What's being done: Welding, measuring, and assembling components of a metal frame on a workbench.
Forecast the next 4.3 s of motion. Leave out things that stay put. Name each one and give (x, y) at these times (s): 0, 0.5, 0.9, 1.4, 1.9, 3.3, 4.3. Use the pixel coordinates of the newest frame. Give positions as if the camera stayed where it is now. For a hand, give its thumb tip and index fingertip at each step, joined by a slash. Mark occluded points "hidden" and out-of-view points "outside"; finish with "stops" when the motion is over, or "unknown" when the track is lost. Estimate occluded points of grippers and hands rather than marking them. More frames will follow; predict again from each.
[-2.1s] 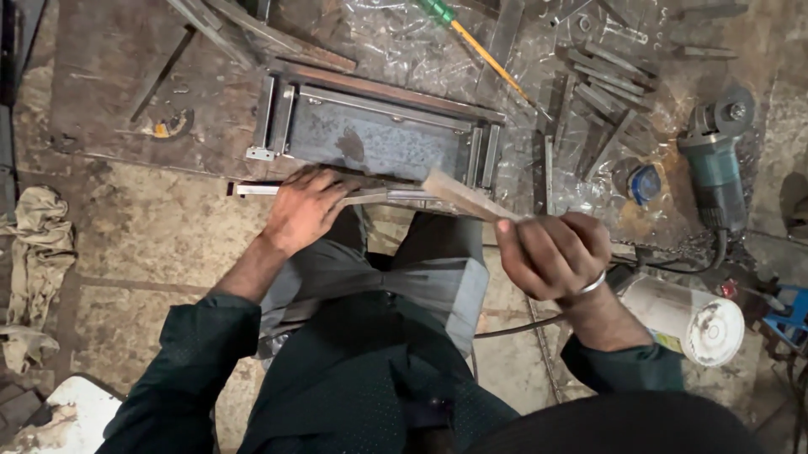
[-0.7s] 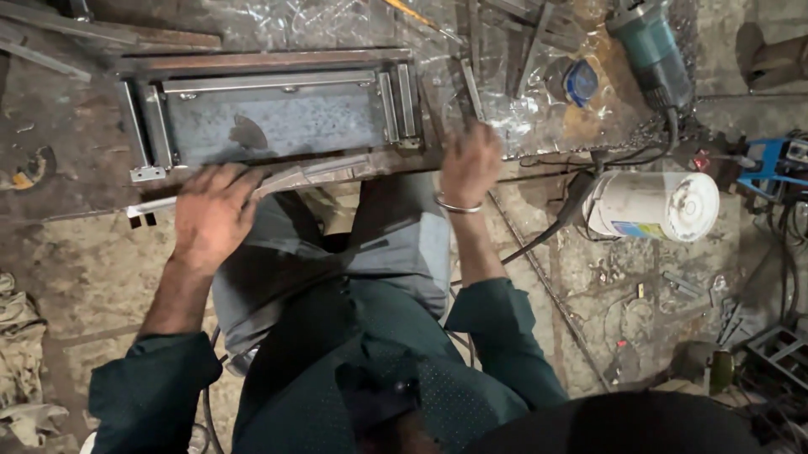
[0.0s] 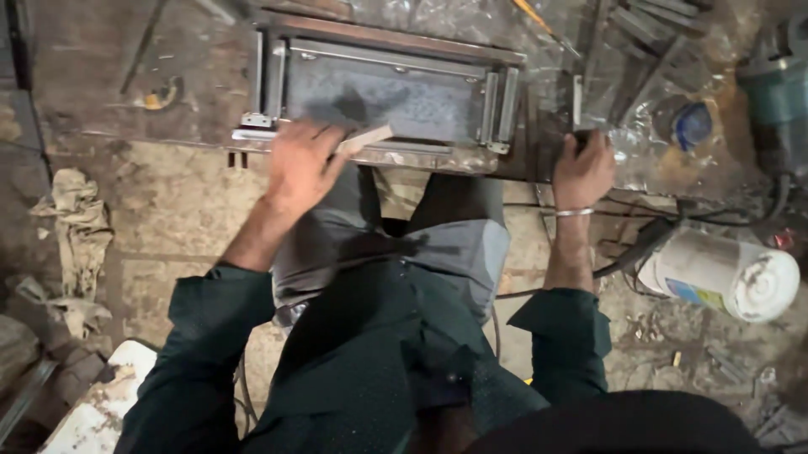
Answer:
square steel bar: (353, 144) (382, 137) (376, 139) (389, 111) (383, 114) (366, 105) (379, 128)
square steel bar: (577, 103) (566, 110) (537, 124) (426, 169) (408, 177) (362, 163) (386, 181)
left hand: (355, 152)/(352, 131) (363, 131)/(402, 172) (386, 157)/(391, 175) (431, 152)/(438, 136) (426, 159)/(435, 131) (402, 135)/(428, 129) (411, 169)/(438, 145)
right hand: (568, 137)/(592, 133) (562, 134)/(589, 125) (555, 149)/(543, 148) (475, 186)/(439, 190) (466, 195)/(439, 189) (426, 200)/(455, 198) (436, 199)/(437, 182)

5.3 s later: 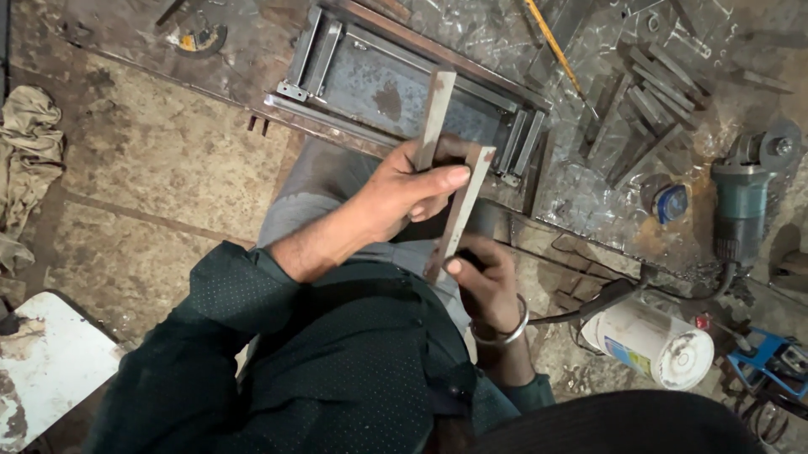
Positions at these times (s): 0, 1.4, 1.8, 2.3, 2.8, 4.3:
square steel bar: (432, 129) (443, 155) (439, 145) (438, 140) (429, 124) (435, 145)
square steel bar: (461, 212) (479, 198) (464, 203) stops
left hand: (459, 176)/(479, 162) (473, 210)/(487, 183) (472, 199)/(484, 174) (473, 195)/(483, 169) (464, 172)/(475, 155) (461, 194)/(476, 180)
right hand: (452, 264)/(440, 245) (444, 226)/(450, 206) (437, 241)/(443, 221) (438, 244)/(443, 223) (449, 250)/(443, 229) (443, 241)/(444, 223)

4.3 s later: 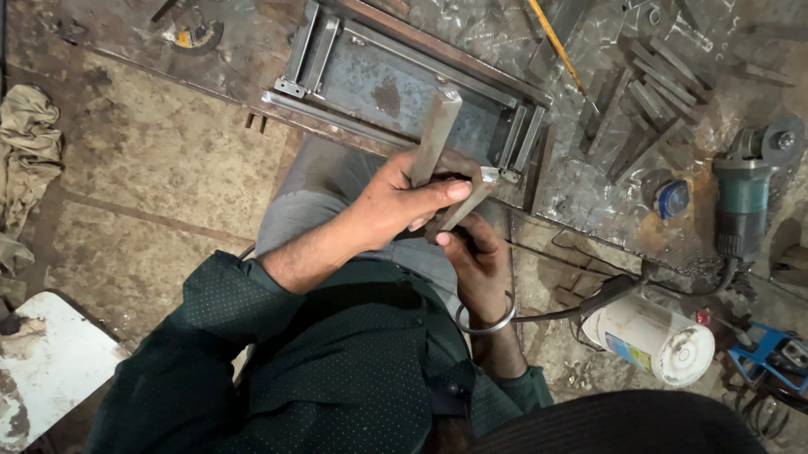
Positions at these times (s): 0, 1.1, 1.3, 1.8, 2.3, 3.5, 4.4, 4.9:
square steel bar: (432, 141) (432, 161) (448, 177) (473, 212) (477, 204) (475, 175) (473, 168) (473, 169)
square steel bar: (463, 206) (596, 195) (613, 194) stops
left hand: (458, 191)/(473, 177) (428, 154)/(454, 163) (444, 182)/(465, 173) (459, 219)/(487, 200) (467, 212)/(497, 192) (457, 166)/(481, 162) (449, 162)/(469, 159) (460, 170)/(470, 161)
right hand: (441, 239)/(441, 220) (606, 203)/(639, 211) (503, 206)/(516, 187) (447, 223)/(460, 215) (455, 219)/(475, 220) (461, 221)/(479, 230) (469, 221)/(481, 224) (471, 219)/(485, 216)

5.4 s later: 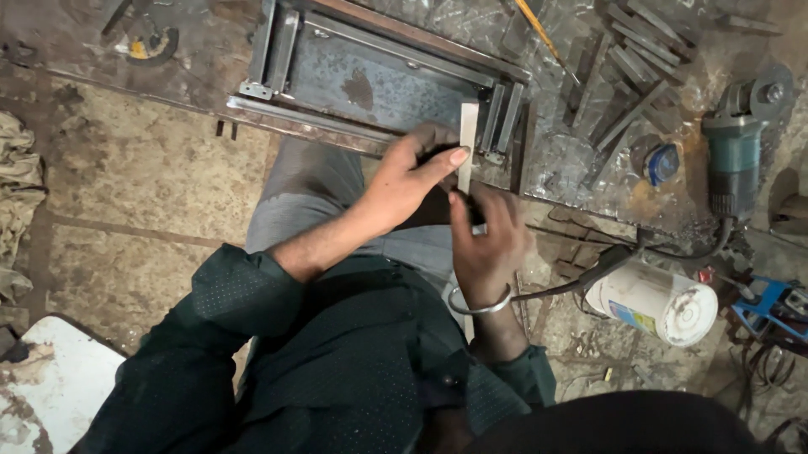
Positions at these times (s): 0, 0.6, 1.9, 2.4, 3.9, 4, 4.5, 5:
square steel bar: (519, 148) (519, 148) (570, 160) (506, 200) (468, 225) (467, 222) (417, 219) (405, 224)
square steel bar: (466, 154) (513, 122) (494, 121) stops
left hand: (460, 155)/(460, 150) (420, 185)/(416, 175) (401, 187)/(396, 186) (452, 183)/(466, 174) (453, 223)/(455, 193) (453, 220)/(454, 191) (444, 197)/(447, 177) (436, 176)/(445, 176)
right hand: (454, 195)/(470, 190) (495, 151)/(507, 153) (527, 191)/(533, 193) (464, 234)/(450, 221) (439, 232)/(427, 222) (438, 233)/(426, 223) (438, 242)/(428, 226) (434, 241)/(430, 228)

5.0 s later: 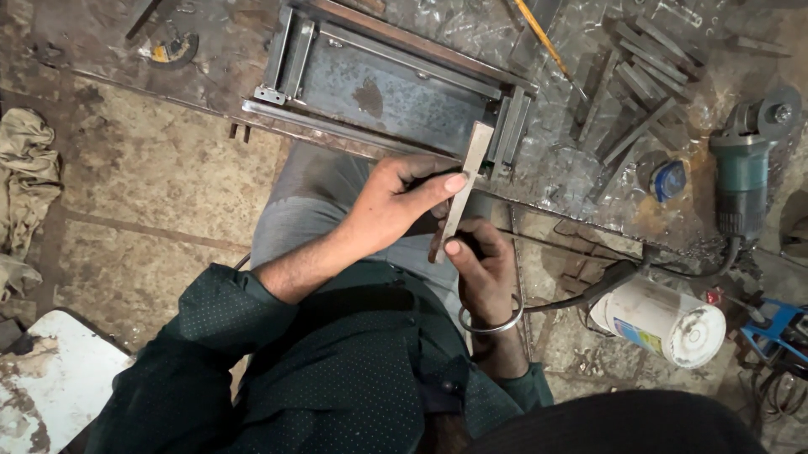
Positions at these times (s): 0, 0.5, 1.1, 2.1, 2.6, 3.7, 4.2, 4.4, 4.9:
square steel bar: (462, 192) (462, 189) (467, 182) (454, 177) (461, 193) (464, 182) (477, 182) (472, 180) (503, 203)
teal angle grinder: (741, 170) (741, 170) (741, 170) (741, 170) (741, 170) (744, 169) (733, 191) (740, 289) (659, 381)
left hand: (456, 180)/(464, 182) (450, 175)/(460, 183) (451, 176)/(468, 163) (451, 186)/(458, 174) (454, 208)/(459, 190) (461, 160)/(472, 161) (477, 163)/(492, 158) (469, 146)/(518, 154) (503, 164)/(538, 191)
right hand: (449, 244)/(446, 232) (451, 245)/(453, 234) (451, 242)/(467, 231) (446, 229)/(463, 221) (434, 236)/(448, 230) (707, 197)/(750, 188) (708, 206)/(725, 202) (744, 274)/(738, 270) (723, 411)/(689, 374)

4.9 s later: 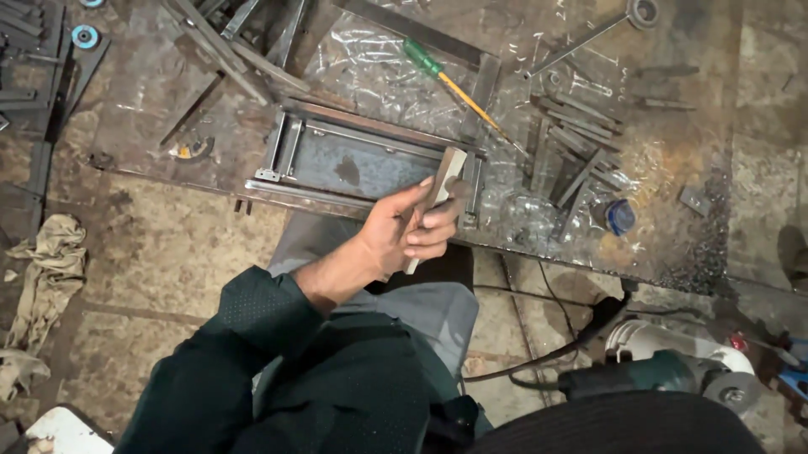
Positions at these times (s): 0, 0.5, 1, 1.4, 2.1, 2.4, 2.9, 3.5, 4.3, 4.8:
square steel bar: (434, 208) (463, 205) (531, 278) (536, 343) (534, 217) (528, 214) (529, 220) stops
teal angle grinder: (650, 377) (648, 363) (624, 334) (612, 311) (656, 323) (662, 282) (649, 262) (644, 261) (652, 271) (634, 261)
left hand: (427, 178)/(460, 194) (469, 196)/(485, 186) (528, 320)/(534, 270) (518, 362)/(541, 336) (533, 226)/(533, 216) (535, 222)/(529, 214) (532, 227)/(532, 224) (535, 229)/(526, 227) (530, 232)/(530, 220) (536, 231)/(523, 227)
right hand: (722, 400)/(684, 370) (685, 405)/(636, 359) (654, 356)/(616, 306) (627, 312)/(589, 287) (609, 317)/(652, 304) (602, 290)/(660, 269) (585, 285)/(645, 262) (585, 287)/(643, 258) (597, 301)/(655, 279) (583, 297)/(634, 265)

